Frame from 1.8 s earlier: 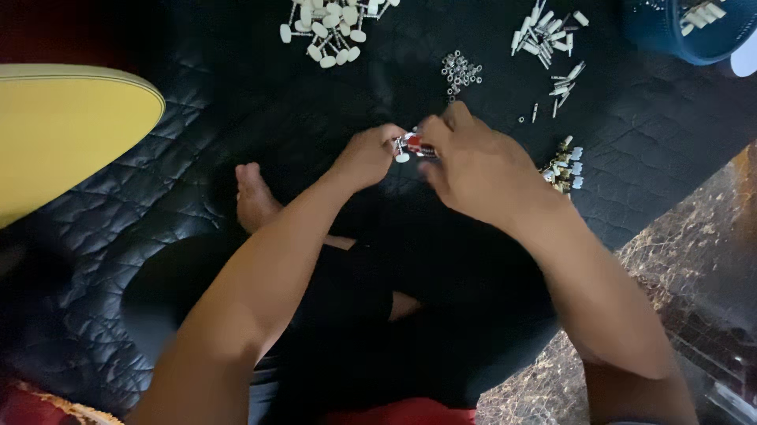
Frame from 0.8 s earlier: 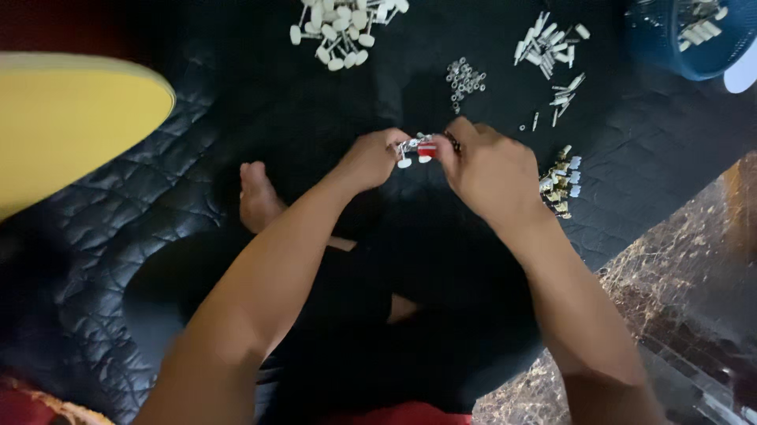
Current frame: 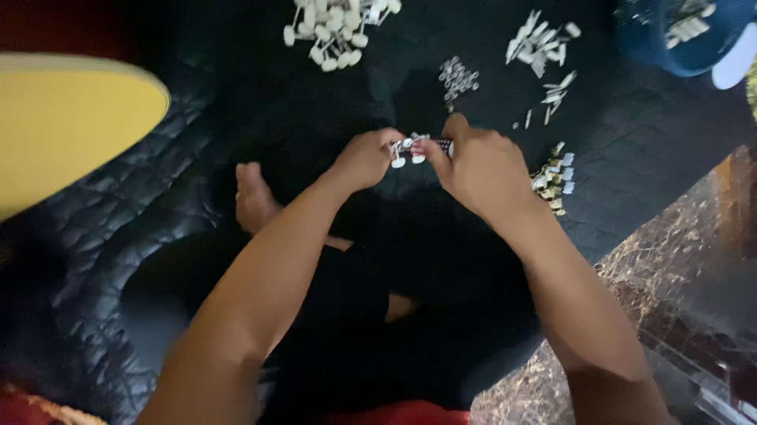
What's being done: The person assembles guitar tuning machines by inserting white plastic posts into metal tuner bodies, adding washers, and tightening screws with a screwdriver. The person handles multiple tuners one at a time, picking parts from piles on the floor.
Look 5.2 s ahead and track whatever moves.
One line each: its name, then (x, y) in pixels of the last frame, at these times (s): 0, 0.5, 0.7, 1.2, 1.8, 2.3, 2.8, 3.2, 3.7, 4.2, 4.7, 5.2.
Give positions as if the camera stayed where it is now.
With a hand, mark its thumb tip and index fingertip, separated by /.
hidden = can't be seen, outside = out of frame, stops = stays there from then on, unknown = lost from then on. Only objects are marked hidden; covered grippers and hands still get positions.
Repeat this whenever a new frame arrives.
metal tuner plate with white keys: (405, 145) (405, 140) (405, 141) (406, 143) (405, 144) (405, 140) (405, 144) (407, 142) (403, 143) (406, 141) (404, 143) (429, 110)
American flag handle screwdriver: (432, 148) (428, 145) (425, 149) (425, 156) (426, 151) (425, 154) (423, 150) (425, 149) (422, 148) (424, 151) (425, 147) (500, 121)
left hand: (388, 150)/(403, 142) (388, 147)/(403, 140) (389, 147)/(403, 140) (390, 146)/(406, 139) (391, 149)/(406, 140) (390, 144)/(407, 139) (391, 152)/(406, 145) (391, 149)/(406, 141) (388, 150)/(404, 145) (389, 146)/(405, 139) (390, 147)/(404, 139) (408, 121)/(425, 107)
right hand: (426, 147)/(450, 143) (436, 150)/(452, 144) (430, 167)/(440, 144) (429, 177)/(439, 147) (441, 169)/(445, 152) (428, 159)/(437, 157) (418, 156)/(433, 141) (419, 156)/(435, 149) (419, 157)/(434, 139) (424, 163)/(438, 142) (421, 142)/(440, 138) (501, 146)/(511, 130)

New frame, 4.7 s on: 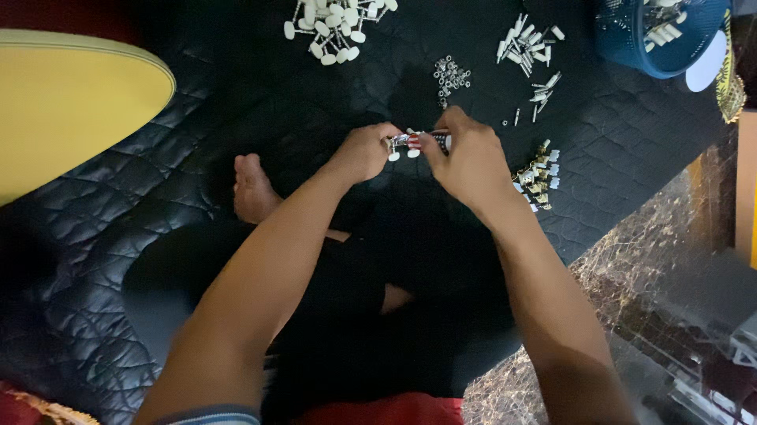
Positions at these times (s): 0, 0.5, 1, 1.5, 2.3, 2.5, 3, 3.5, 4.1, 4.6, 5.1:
metal tuner plate with white keys: (401, 139) (426, 107) (453, 89) (465, 85) (457, 71) (459, 71) (469, 74) (469, 78) (468, 77) (465, 83) (460, 74)
American flag handle screwdriver: (423, 142) (498, 117) (439, 139) (447, 146) (492, 138) (491, 135) (491, 138) (497, 140) (490, 143) (485, 144) (484, 140)
left hand: (387, 144)/(400, 136) (406, 117)/(422, 105) (445, 101)/(451, 84) (449, 106)/(459, 80) (438, 88)/(451, 56) (439, 87)/(452, 57) (435, 82)/(450, 16) (438, 91)/(455, 31) (440, 87)/(449, 25) (433, 90)/(448, 32) (433, 88)/(450, 38)
right hand: (420, 136)/(438, 133) (496, 140)/(504, 126) (434, 151)/(436, 133) (432, 155)/(433, 135) (468, 162)/(488, 135) (466, 160)/(486, 134) (473, 161)/(487, 133) (474, 161)/(494, 134) (475, 170)/(492, 140) (473, 162)/(483, 147) (474, 160)/(482, 143)

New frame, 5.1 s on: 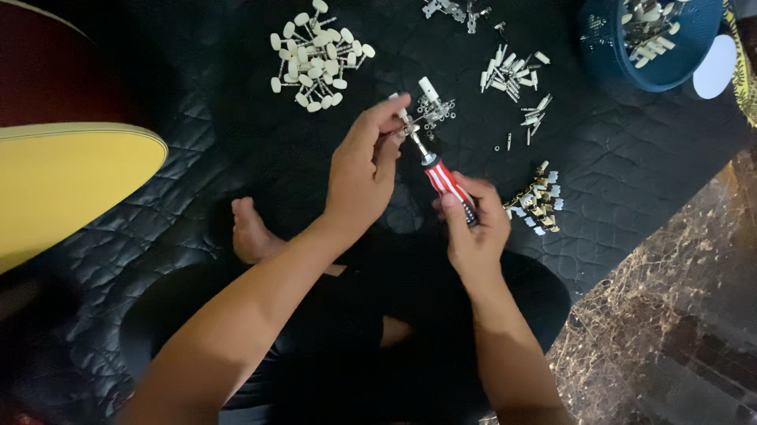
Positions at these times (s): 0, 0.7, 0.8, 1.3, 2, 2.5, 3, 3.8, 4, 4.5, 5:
metal tuner plate with white keys: (416, 122) (390, 95) (392, 98) (423, 151) (427, 152) (390, 118) (431, 150) (429, 152) (423, 131) (422, 110) (422, 100)
American flag handle screwdriver: (444, 181) (397, 181) (395, 182) (404, 196) stops
left hand: (394, 135)/(400, 91) (371, 119)/(381, 96) (372, 117)/(383, 98) (409, 148)/(423, 144) (412, 154)/(426, 150) (385, 144)/(389, 111) (407, 163)/(424, 134) (402, 159)/(402, 164) (395, 144)/(401, 156) (389, 148)/(410, 143) (403, 140)/(410, 140)
right hand: (447, 197)/(455, 180) (398, 196)/(405, 180) (396, 196)/(402, 181) (426, 180)/(435, 163) (427, 172)/(430, 162) (398, 184)/(405, 172) (456, 160)/(461, 133) (453, 161)/(465, 138) (518, 147)/(532, 115) (530, 129)/(525, 113) (541, 118)/(545, 113)

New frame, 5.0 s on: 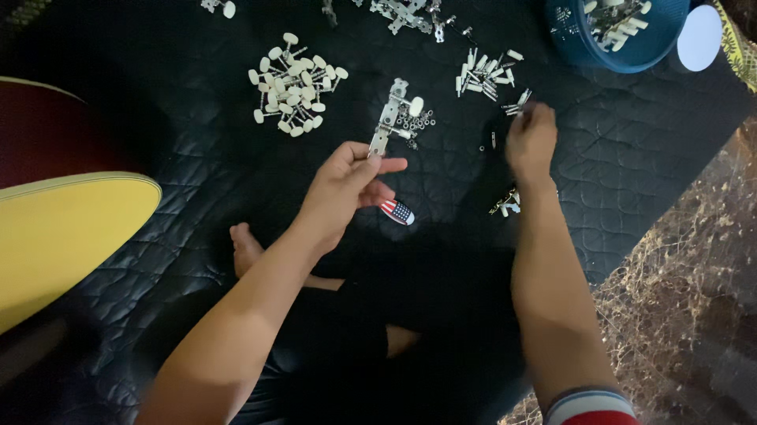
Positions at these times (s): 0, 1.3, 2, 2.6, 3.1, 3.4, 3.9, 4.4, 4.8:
metal tuner plate with white keys: (388, 118) (234, 39) (380, 103) (418, 131) (426, 140) (422, 139) (393, 126) (353, 98) (362, 102)
tuning key with white oval knob: hidden hidden (434, 171) (416, 172) (413, 178) (411, 179) (388, 172) (357, 147) (363, 148)
left hand: (374, 157)/(383, 155) (255, 105)/(251, 89) (376, 157)/(376, 143) (398, 175)/(400, 160) (392, 177)/(399, 163) (392, 181)/(398, 164) (371, 162)/(378, 156) (336, 138)/(345, 128) (340, 141)/(348, 127)
right hand: (521, 116)/(524, 110) (306, 133)/(308, 131) (432, 178)/(451, 152) (418, 182)/(425, 163) (410, 185)/(416, 169) (408, 186)/(413, 171) (386, 178)/(389, 163) (443, 140)/(445, 130) (452, 158)/(450, 148)

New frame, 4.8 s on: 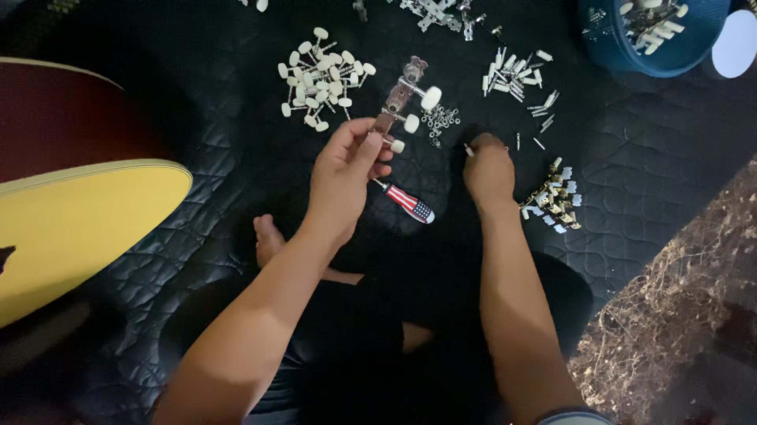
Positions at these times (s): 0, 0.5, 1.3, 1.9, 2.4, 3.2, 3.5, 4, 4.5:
metal tuner plate with white keys: (397, 99) (406, 107) (434, 127) (433, 128) (433, 138) (402, 156) stops
tuning key with white oval knob: (395, 145) (406, 154) (427, 178) (428, 181) (426, 182) (395, 185) stops
white plastic string post: (470, 150) (441, 136) hidden hidden hidden hidden hidden hidden hidden
left hand: (374, 137)/(381, 123) (386, 145)/(392, 128) (411, 162)/(420, 145) (412, 167)/(425, 152) (412, 169)/(421, 155) (383, 176)/(389, 169) stops
right hand: (475, 158)/(475, 148) (440, 141)/(441, 130) (434, 157)/(429, 152) (434, 158)/(431, 155) (426, 157)/(429, 151) (440, 155)/(441, 145) (441, 153)/(442, 145) (451, 146)/(453, 139) (441, 148)/(444, 145)

